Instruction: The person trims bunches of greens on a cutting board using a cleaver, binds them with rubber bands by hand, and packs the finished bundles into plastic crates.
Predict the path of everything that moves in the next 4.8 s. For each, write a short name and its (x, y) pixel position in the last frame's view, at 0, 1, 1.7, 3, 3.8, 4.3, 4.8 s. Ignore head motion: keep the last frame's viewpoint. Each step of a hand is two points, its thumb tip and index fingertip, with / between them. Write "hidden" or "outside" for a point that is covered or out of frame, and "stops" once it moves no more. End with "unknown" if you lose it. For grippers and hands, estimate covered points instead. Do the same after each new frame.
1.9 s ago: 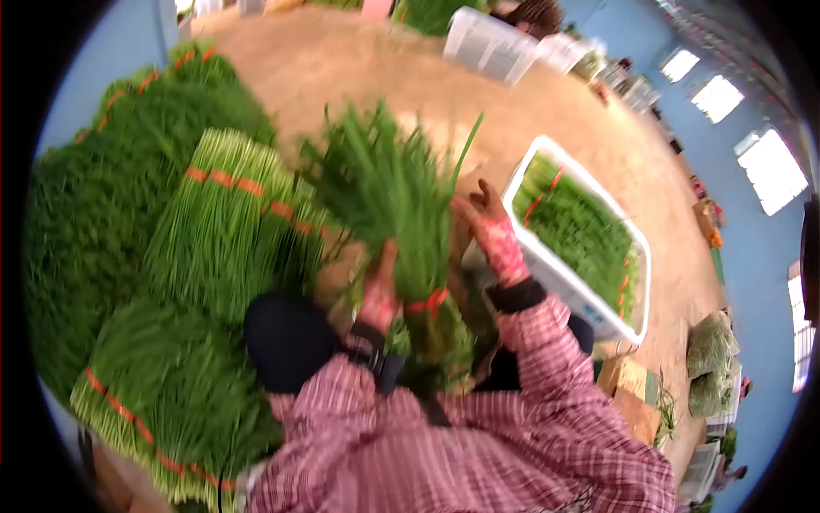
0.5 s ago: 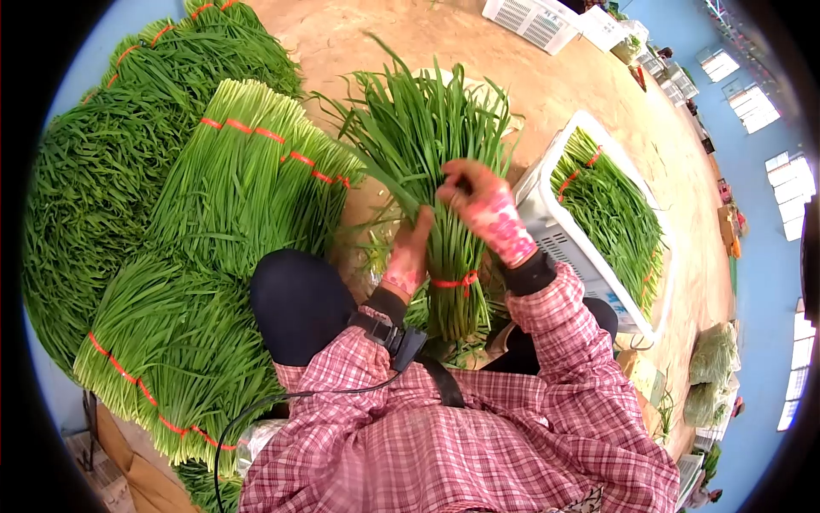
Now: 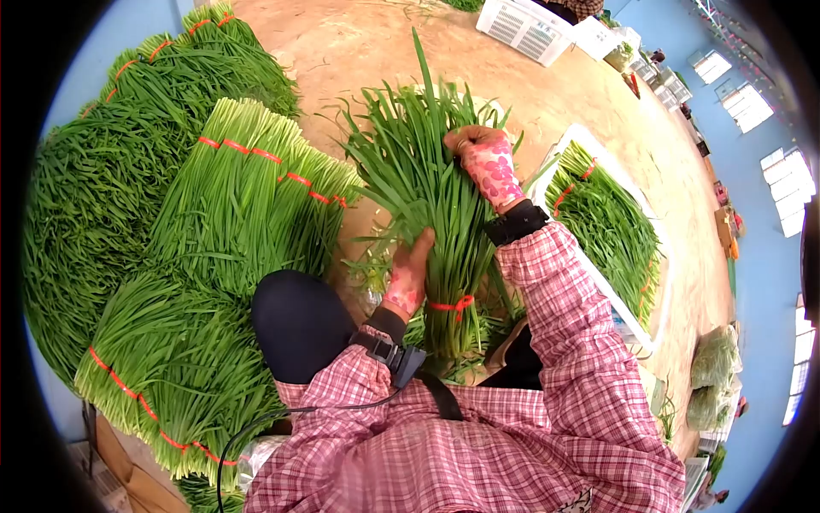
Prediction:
banded bunch of garlic chives: (445, 218) (440, 224) (406, 213) (380, 203) (419, 199) (484, 260) (508, 254)
left hand: (423, 234)/(427, 237) (412, 226)/(433, 230) (370, 215)/(396, 209) (393, 208)/(410, 204) (377, 202)/(404, 187) (454, 231)/(483, 229) (525, 219)/(510, 157)
right hand: (454, 135)/(451, 138) (493, 126)/(485, 130) (493, 261)/(488, 259) (436, 247)/(439, 226) (543, 269)/(551, 244) (510, 266)/(521, 187) (528, 203)/(526, 175)

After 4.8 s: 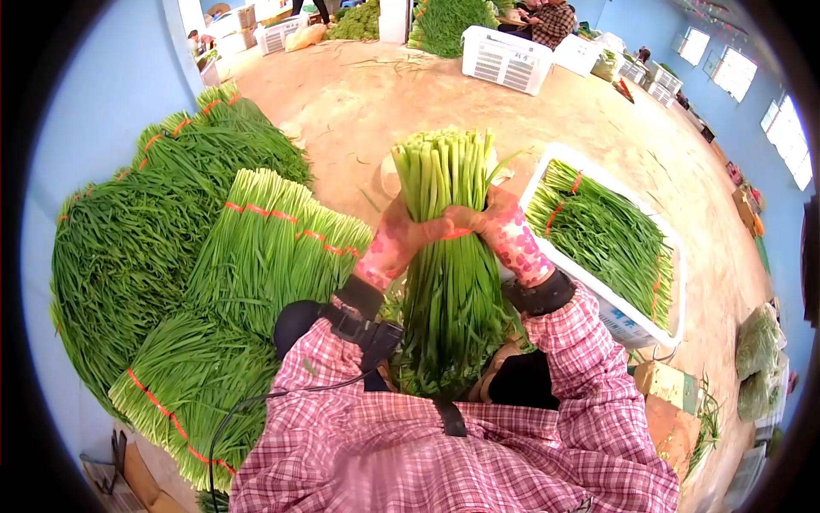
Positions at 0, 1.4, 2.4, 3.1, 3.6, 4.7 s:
banded bunch of garlic chives: (448, 256) (447, 289) (463, 293) (447, 284) (445, 278) (439, 275)
reddish-brown rag: hidden hidden (644, 462) (644, 462) hidden (481, 246)
left hand: (450, 224)/(440, 181) (440, 250)/(441, 228) (465, 251)/(465, 228) (441, 230)/(430, 210) (447, 235)/(436, 211) (427, 238)/(416, 215)
right hand: (452, 210)/(455, 191) (454, 186)/(457, 167) (537, 211)/(526, 211) (455, 245)/(460, 227) (460, 216)/(465, 199) (473, 230)/(468, 221)

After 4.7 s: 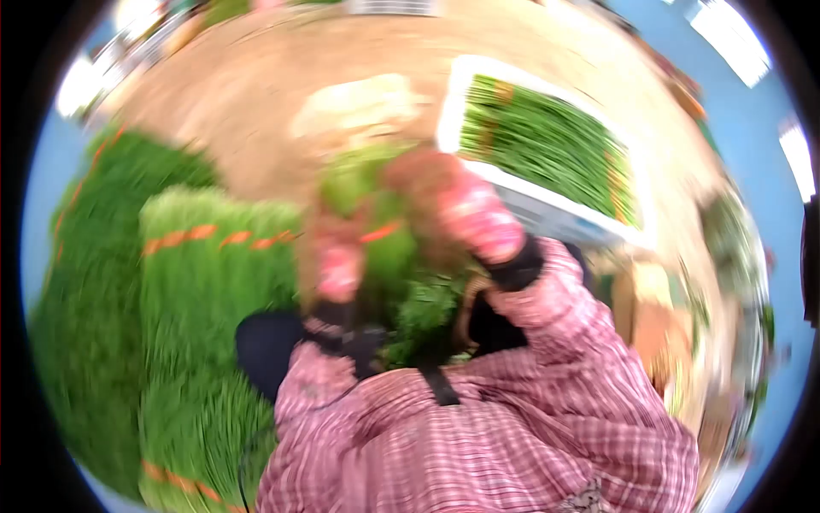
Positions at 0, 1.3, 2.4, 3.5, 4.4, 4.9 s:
banded bunch of garlic chives: (378, 244) (390, 276) (381, 285) (392, 263) (392, 268) (384, 273)
reddish-brown rag: (416, 192) (375, 188) (348, 200) (434, 205) (403, 134) (329, 210)
left hand: (351, 206)/(330, 183) (385, 205)/(352, 179) (395, 223)/(369, 190) (396, 235)/(336, 142) (380, 211)/(358, 164) (413, 212)/(373, 157)
right hand: (400, 189)/(392, 179) (408, 177)/(397, 157) (363, 183)/(358, 171) (421, 179)/(400, 141) (414, 132)/(401, 140) (372, 170)/(357, 145)

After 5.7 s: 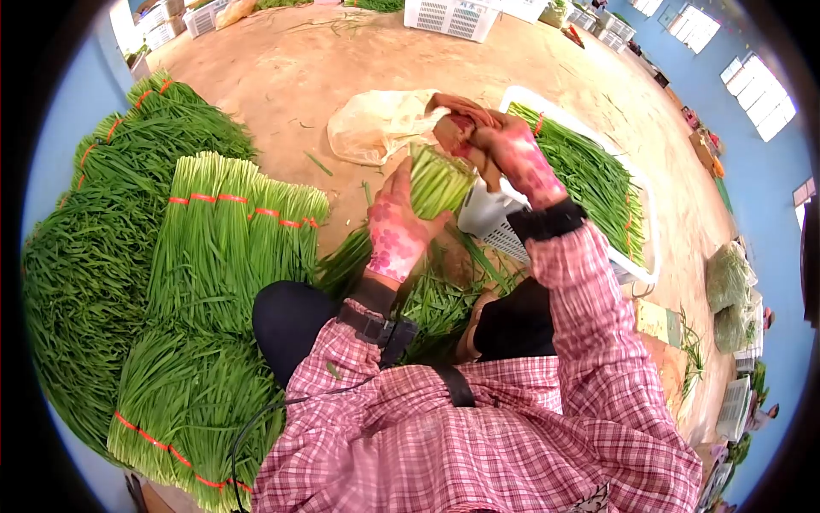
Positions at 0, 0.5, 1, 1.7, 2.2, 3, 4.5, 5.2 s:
banded bunch of garlic chives: (382, 231) (410, 253) (436, 255) (462, 256) (442, 245) (422, 246) (419, 248) (376, 240)
reddish-brown rag: (461, 131) (435, 163) (523, 131) (663, 362) stops
left hand: (444, 211)/(407, 158) (446, 203)/(399, 155) (443, 204)/(428, 166) (472, 220)/(449, 165) (448, 205)/(420, 157) (399, 189)/(396, 150) (393, 193)/(394, 155) (362, 177)/(338, 154)
right hand: (471, 140)/(455, 132) (452, 166)/(442, 141) (524, 135)/(516, 112) (512, 205)/(507, 196) (481, 176)/(482, 172) (541, 196)/(535, 152) (438, 149)/(441, 142) (608, 156)/(589, 127)

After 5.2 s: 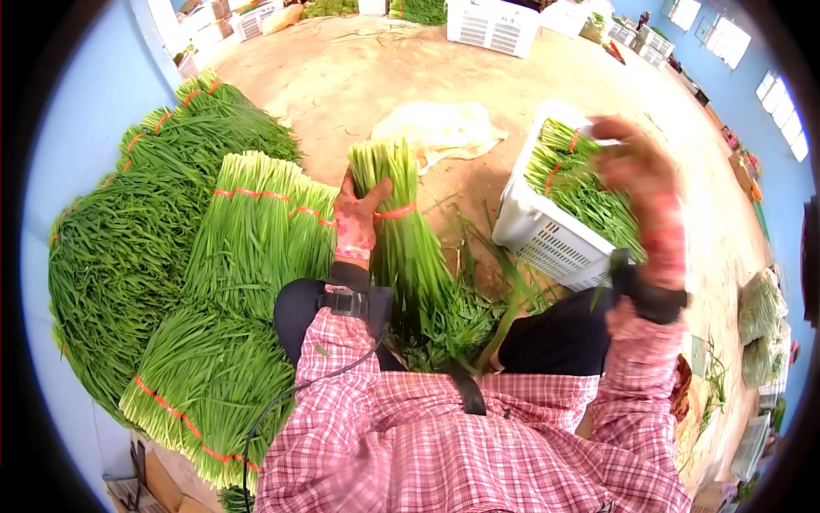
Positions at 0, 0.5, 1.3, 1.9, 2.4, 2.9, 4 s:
banded bunch of garlic chives: (401, 240) (419, 233) (452, 171) (403, 168) (406, 173) (417, 174) (400, 169)
left hand: (390, 181)/(370, 159) (417, 186)/(383, 154) (395, 212)/(459, 232) (355, 162)/(412, 148) (366, 170)/(404, 163) (377, 179)/(405, 153) (357, 165)/(401, 151)
right hand: (612, 158)/(596, 131) (492, 120)/(491, 121) (459, 206)/(464, 132) (496, 223)/(500, 202) (487, 209)/(489, 197) (499, 198)/(500, 199) (645, 208)/(640, 204)

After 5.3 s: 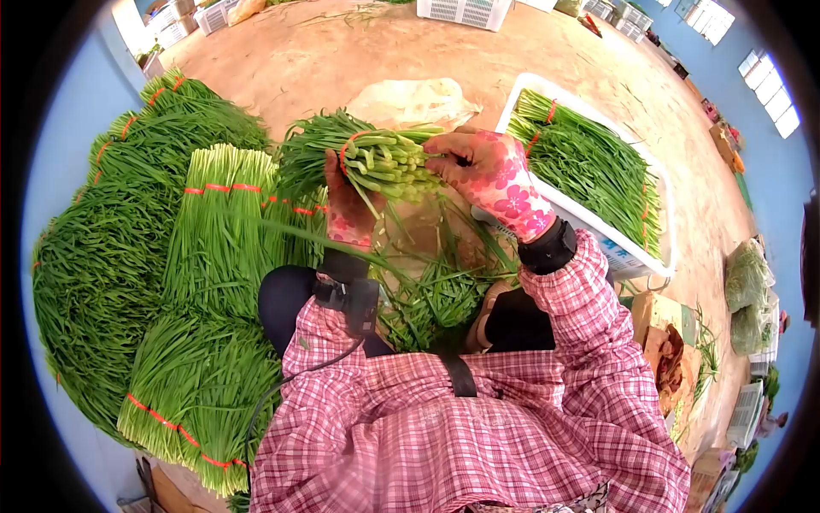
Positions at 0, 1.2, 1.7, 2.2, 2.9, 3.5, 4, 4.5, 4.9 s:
banded bunch of garlic chives: (352, 156) (349, 144) (311, 146) (341, 101) (422, 169) (423, 173) (421, 175) (430, 169) (421, 171)
single chive stalk: hidden (459, 150) (417, 284) hidden hidden hidden hidden hidden hidden
left hand: (328, 152)/(368, 138) (323, 150)/(367, 134) (314, 153)/(338, 140) (375, 169)/(365, 138) (432, 211)/(428, 197) (418, 194)/(431, 196) (425, 200)/(439, 200) (426, 200)/(429, 195) (410, 187)/(435, 191)
right hand: (437, 164)/(435, 150) (489, 146)/(480, 145) (599, 239)/(602, 214) (403, 205)/(407, 167) (447, 192)/(446, 188) (460, 176)/(467, 166) (442, 122)/(440, 123) (439, 179)/(474, 140) (456, 192)/(494, 158)

